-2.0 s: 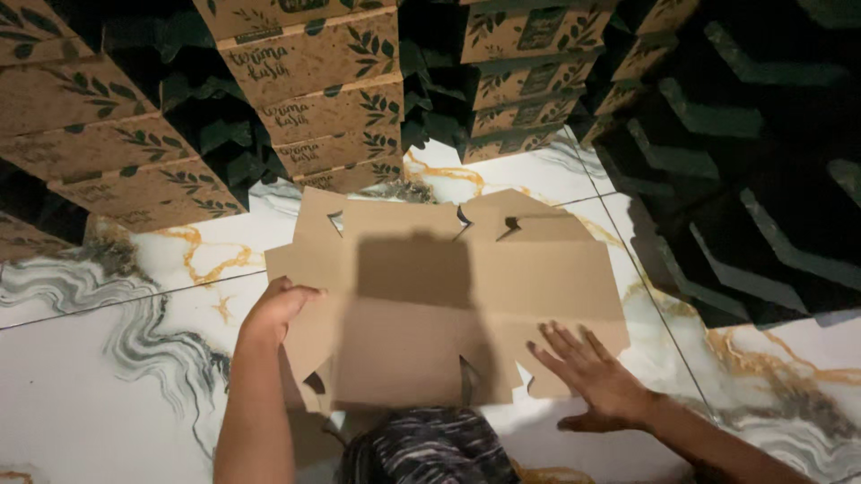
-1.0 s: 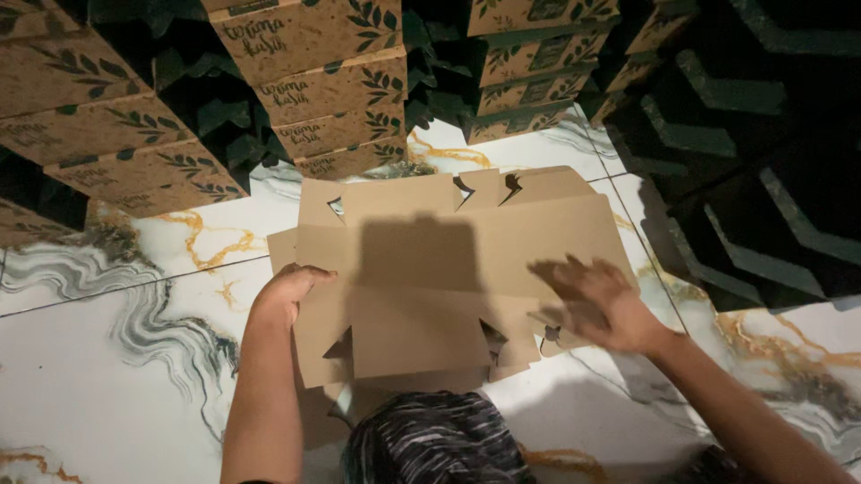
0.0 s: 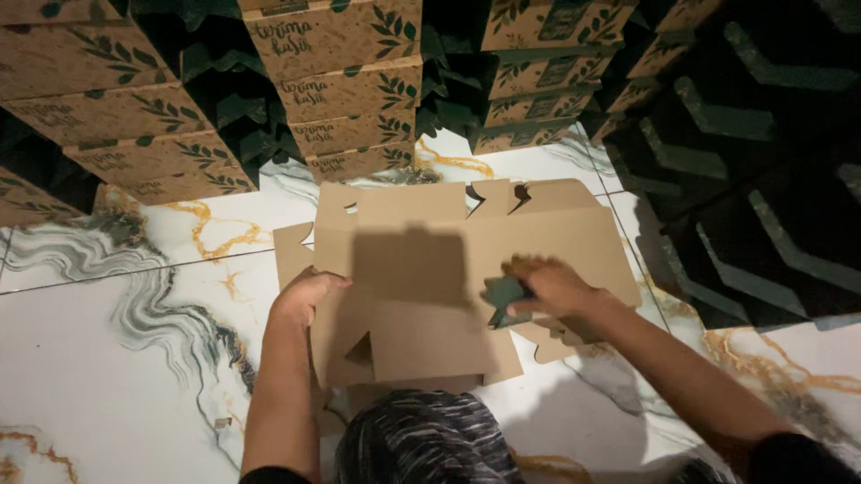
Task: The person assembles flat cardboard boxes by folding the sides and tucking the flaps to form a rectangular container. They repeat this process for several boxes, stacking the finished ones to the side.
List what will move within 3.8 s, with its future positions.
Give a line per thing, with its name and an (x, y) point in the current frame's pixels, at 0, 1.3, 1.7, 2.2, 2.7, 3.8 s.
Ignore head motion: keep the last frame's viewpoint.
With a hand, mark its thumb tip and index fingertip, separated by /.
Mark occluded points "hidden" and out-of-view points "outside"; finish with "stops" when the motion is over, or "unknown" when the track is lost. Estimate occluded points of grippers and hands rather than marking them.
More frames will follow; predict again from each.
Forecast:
brown die-cut cardboard box blank with green printed underside: (437, 282) (467, 280) (470, 284) (446, 301) (469, 294) (548, 324)
left hand: (350, 280)/(352, 272) (383, 271)/(382, 274) (374, 285)/(379, 287) (335, 259)/(324, 257) (421, 253)/(419, 252) (590, 379)/(590, 365)
right hand: (514, 312)/(505, 274) (389, 353)/(375, 334) (366, 324)/(382, 293) (465, 340)/(481, 286) (438, 318)/(440, 273) (495, 356)/(493, 286)

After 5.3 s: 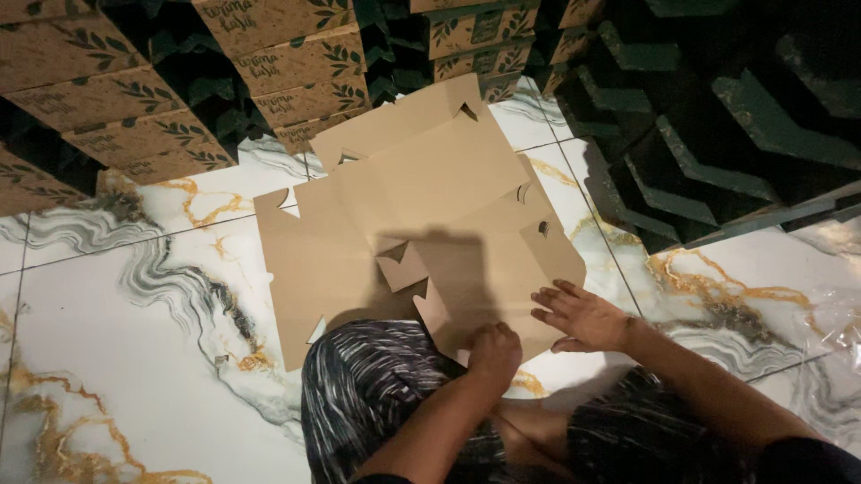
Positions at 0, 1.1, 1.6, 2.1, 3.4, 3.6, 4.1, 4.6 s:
left hand: (503, 356)/(499, 343) (520, 350)/(516, 344) (490, 324)/(465, 328) (495, 332)/(489, 328) (538, 367)/(537, 359) (538, 364)/(536, 363) (516, 367)/(516, 364) (513, 358)/(500, 345)
right hand: (549, 351)/(528, 308) (555, 327)/(542, 312) (584, 310)/(573, 295) (591, 301)/(593, 271) (582, 264)/(585, 247) (586, 307)/(590, 285) (565, 343)/(548, 329) (547, 335)/(552, 326)

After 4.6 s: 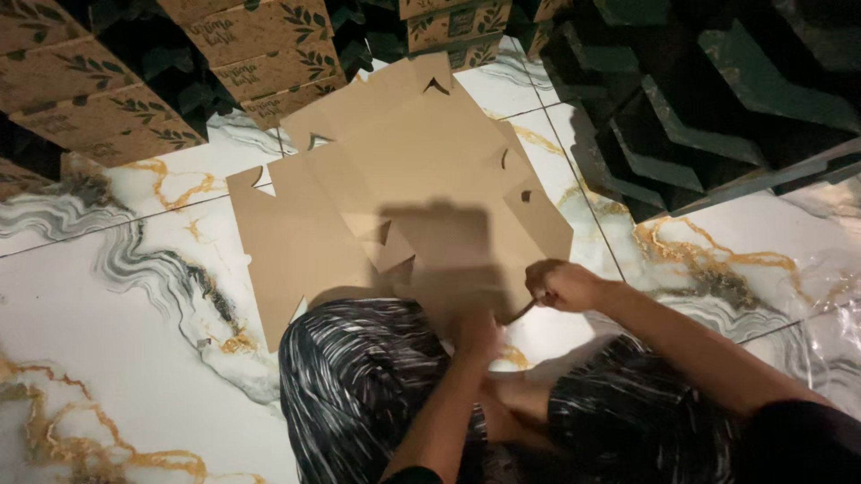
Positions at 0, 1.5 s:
right hand: (535, 308)/(540, 299) (469, 136)/(476, 129)

